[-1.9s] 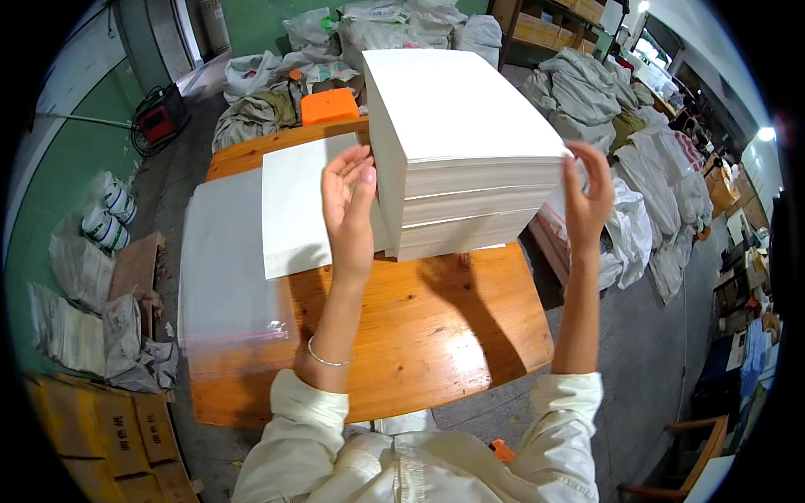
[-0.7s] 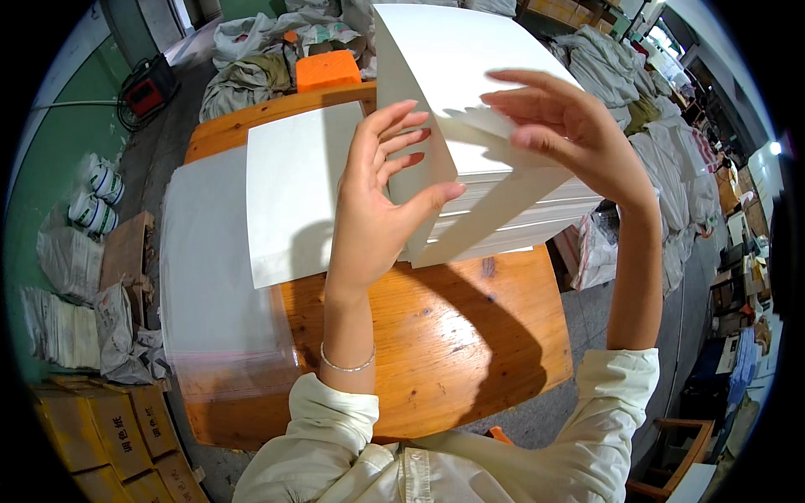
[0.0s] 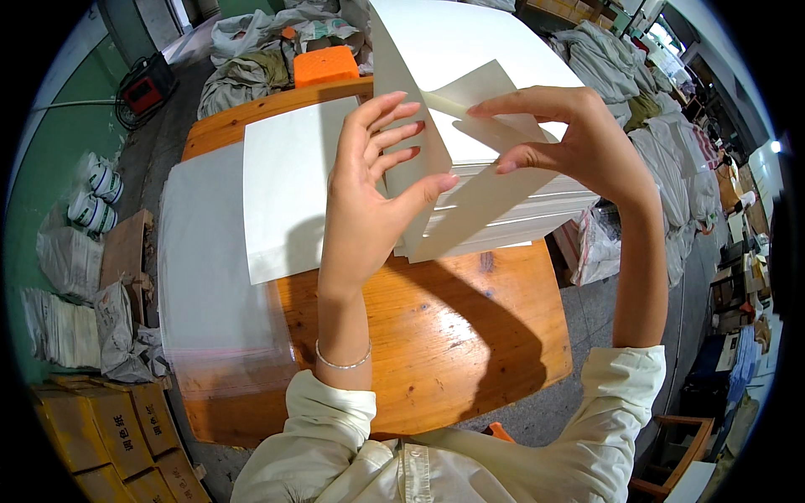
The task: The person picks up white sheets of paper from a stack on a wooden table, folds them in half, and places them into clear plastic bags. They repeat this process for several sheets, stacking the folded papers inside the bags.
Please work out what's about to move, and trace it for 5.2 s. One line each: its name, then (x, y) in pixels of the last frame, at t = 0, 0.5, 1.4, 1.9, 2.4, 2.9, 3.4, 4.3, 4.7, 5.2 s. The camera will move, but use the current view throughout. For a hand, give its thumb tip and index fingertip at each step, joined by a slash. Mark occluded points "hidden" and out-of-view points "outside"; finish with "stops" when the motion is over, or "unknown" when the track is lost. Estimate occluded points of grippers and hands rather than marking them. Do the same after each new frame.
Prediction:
bunch of white paper sheets: (469, 58) (469, 58) (470, 58) (470, 60) (469, 61) (467, 63) (467, 61) (467, 58) (468, 61) (486, 69)
left hand: (459, 183)/(402, 97) (457, 185)/(402, 96) (456, 182)/(406, 99) (456, 182)/(404, 99) (455, 182)/(404, 100) (456, 182)/(404, 101) (457, 179)/(409, 102) (453, 180)/(431, 126) (443, 167)/(416, 127) (422, 156)/(440, 122)
right hand: (500, 168)/(483, 114) (503, 163)/(484, 111) (506, 119)/(488, 90) (504, 161)/(484, 108) (511, 167)/(484, 107) (513, 150)/(493, 111) (505, 118)/(510, 110) (523, 129)/(493, 102) (505, 160)/(488, 120) (500, 150)/(481, 112)

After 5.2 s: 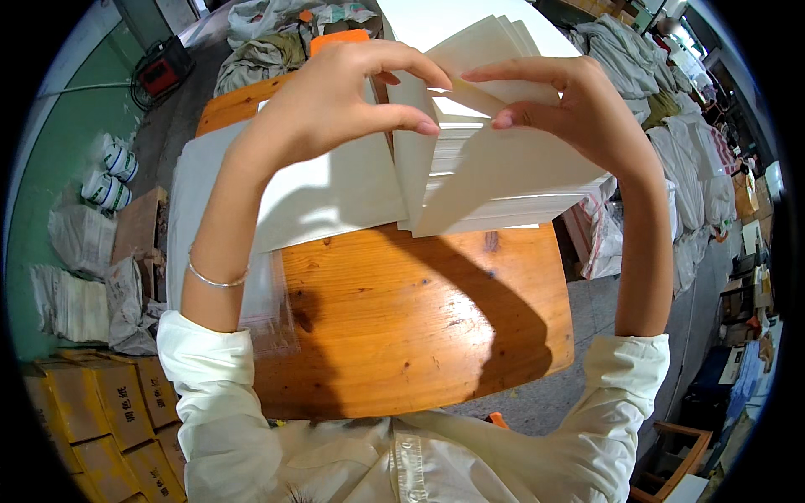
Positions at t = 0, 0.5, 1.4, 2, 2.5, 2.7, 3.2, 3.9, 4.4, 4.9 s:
bunch of white paper sheets: (484, 40) (499, 35) (515, 38) (511, 42) (496, 34) (492, 31) (497, 32) (516, 37) stops
left hand: (420, 122)/(439, 90) (455, 64)/(456, 49) (479, 127)/(468, 90) (466, 124)/(469, 62) (416, 109)/(432, 74) (423, 86)/(430, 50) (445, 142)/(462, 84) (437, 106)/(463, 70) (447, 60)/(456, 31) (439, 111)/(471, 87)
right hand: (499, 119)/(480, 82) (502, 94)/(491, 67) (507, 82)/(504, 51) (501, 107)/(490, 74) (512, 118)/(486, 76) (521, 84)/(495, 52) (519, 85)/(493, 65) (521, 82)/(490, 61) (501, 104)/(498, 65) (516, 81)/(506, 62)

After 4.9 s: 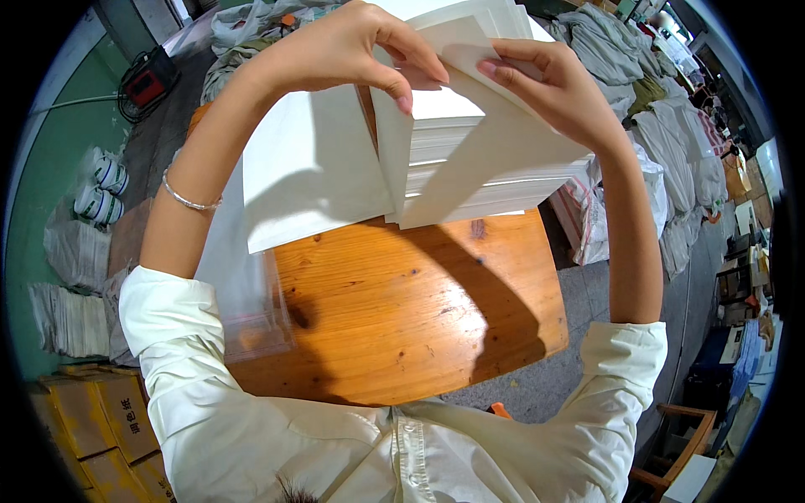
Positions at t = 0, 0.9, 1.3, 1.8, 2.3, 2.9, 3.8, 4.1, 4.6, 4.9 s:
bunch of white paper sheets: (483, 30) (483, 32) (479, 31) (483, 34) (483, 33) (479, 34) (482, 34) (483, 33) (494, 28) (412, 124)
left hand: (411, 105)/(441, 80) (397, 78)/(408, 44) (399, 105)/(422, 87) (407, 98)/(435, 76) (412, 67)/(420, 62) (398, 121)/(431, 91) (398, 109)/(433, 86) (412, 86)/(430, 81) (442, 50)/(437, 46) (235, 68)/(324, 72)
right hand: (484, 71)/(475, 53) (474, 79)/(471, 58) (479, 64)/(472, 57) (481, 68)/(469, 60) (473, 81)/(462, 63) (475, 67)/(474, 57) (475, 69)/(473, 59) (477, 70)/(472, 61) (475, 84)/(466, 63) (409, 305)/(423, 285)

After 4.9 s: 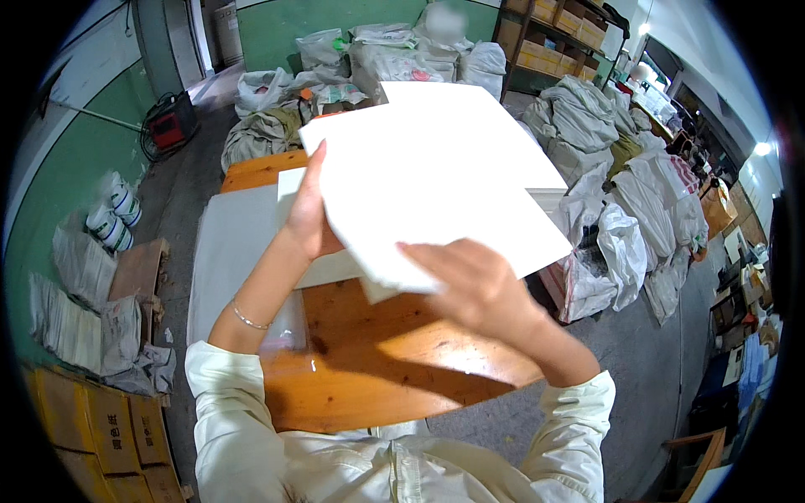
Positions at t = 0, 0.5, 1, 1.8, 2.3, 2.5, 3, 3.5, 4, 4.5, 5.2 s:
bunch of white paper sheets: (428, 191) (327, 332) (271, 292) (298, 303) (290, 333) (288, 342) stops
bunch of white paper sheets: (484, 123) (484, 123) (484, 123) (484, 123) (484, 123) (484, 123) (484, 123) (466, 129) (463, 131) (447, 187) (446, 195)
left hand: (323, 142)/(368, 154) (280, 353)/(280, 341) (208, 369)/(211, 352) (234, 346)/(226, 321) (251, 350)/(240, 340) (233, 348)/(208, 329) (396, 242)/(394, 234) (400, 242)/(400, 240) (413, 191)/(412, 190) (353, 224)/(409, 227) (396, 266)/(439, 263)
right hand: (424, 293)/(433, 280) (380, 323)/(414, 293) (322, 331)/(330, 310) (338, 327)/(341, 314) (385, 322)/(388, 308) (534, 259)/(530, 250) (447, 195)/(443, 156) (453, 188)/(447, 161) (456, 164)/(457, 162) (447, 240)/(447, 238) (443, 312)/(430, 259)

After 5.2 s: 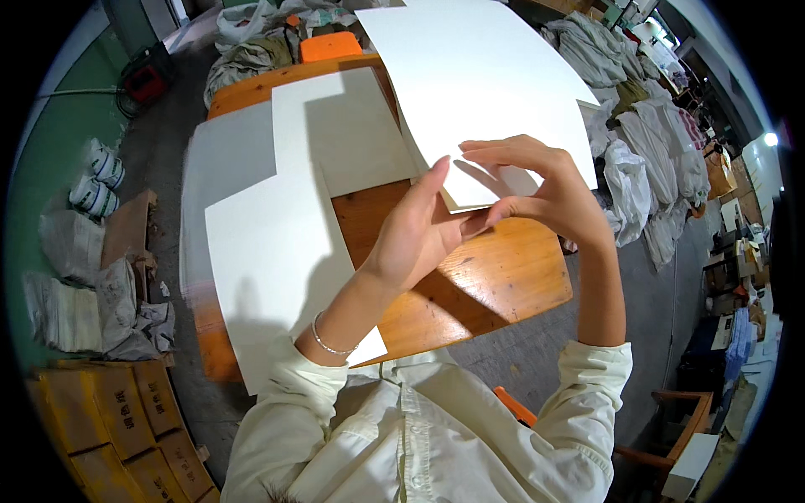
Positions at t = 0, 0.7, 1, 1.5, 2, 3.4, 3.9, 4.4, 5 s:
bunch of white paper sheets: (478, 91) (479, 88) (482, 106) stops
left hand: (440, 156)/(488, 156) (483, 226)/(478, 171) (478, 227)/(465, 175) (483, 225)/(466, 178) (477, 224)/(468, 183) (478, 227)/(470, 176) stops
right hand: (488, 217)/(474, 153) (529, 138)/(552, 74) (493, 234)/(481, 165) (515, 150)/(502, 105) (496, 229)/(477, 162) (497, 188)/(479, 159) (494, 223)/(476, 151) (507, 156)/(479, 129) (494, 212)/(473, 154)

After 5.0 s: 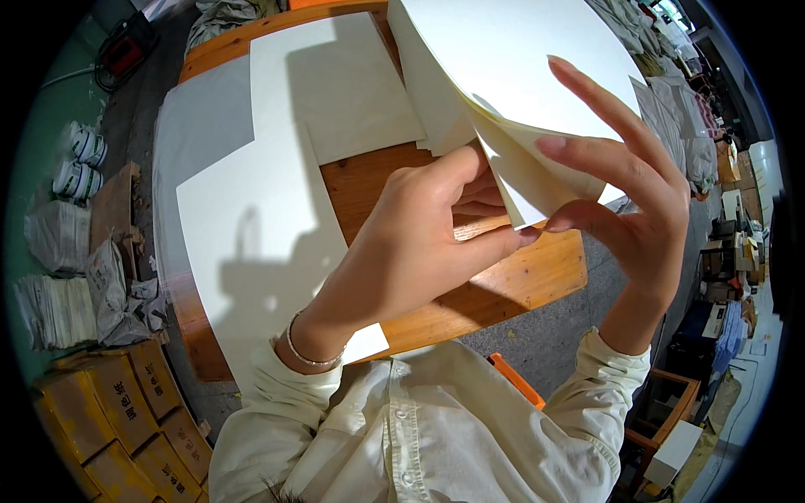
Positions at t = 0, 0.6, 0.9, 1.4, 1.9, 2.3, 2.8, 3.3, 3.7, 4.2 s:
right hand: (551, 227)/(541, 146) (545, 227)/(537, 165) (557, 216)/(545, 163) (546, 214)/(532, 177) (560, 209)/(551, 160) (554, 214)/(541, 181) (549, 227)/(538, 164) (563, 182)/(545, 143) (543, 235)/(532, 168) (565, 200)/(544, 154)

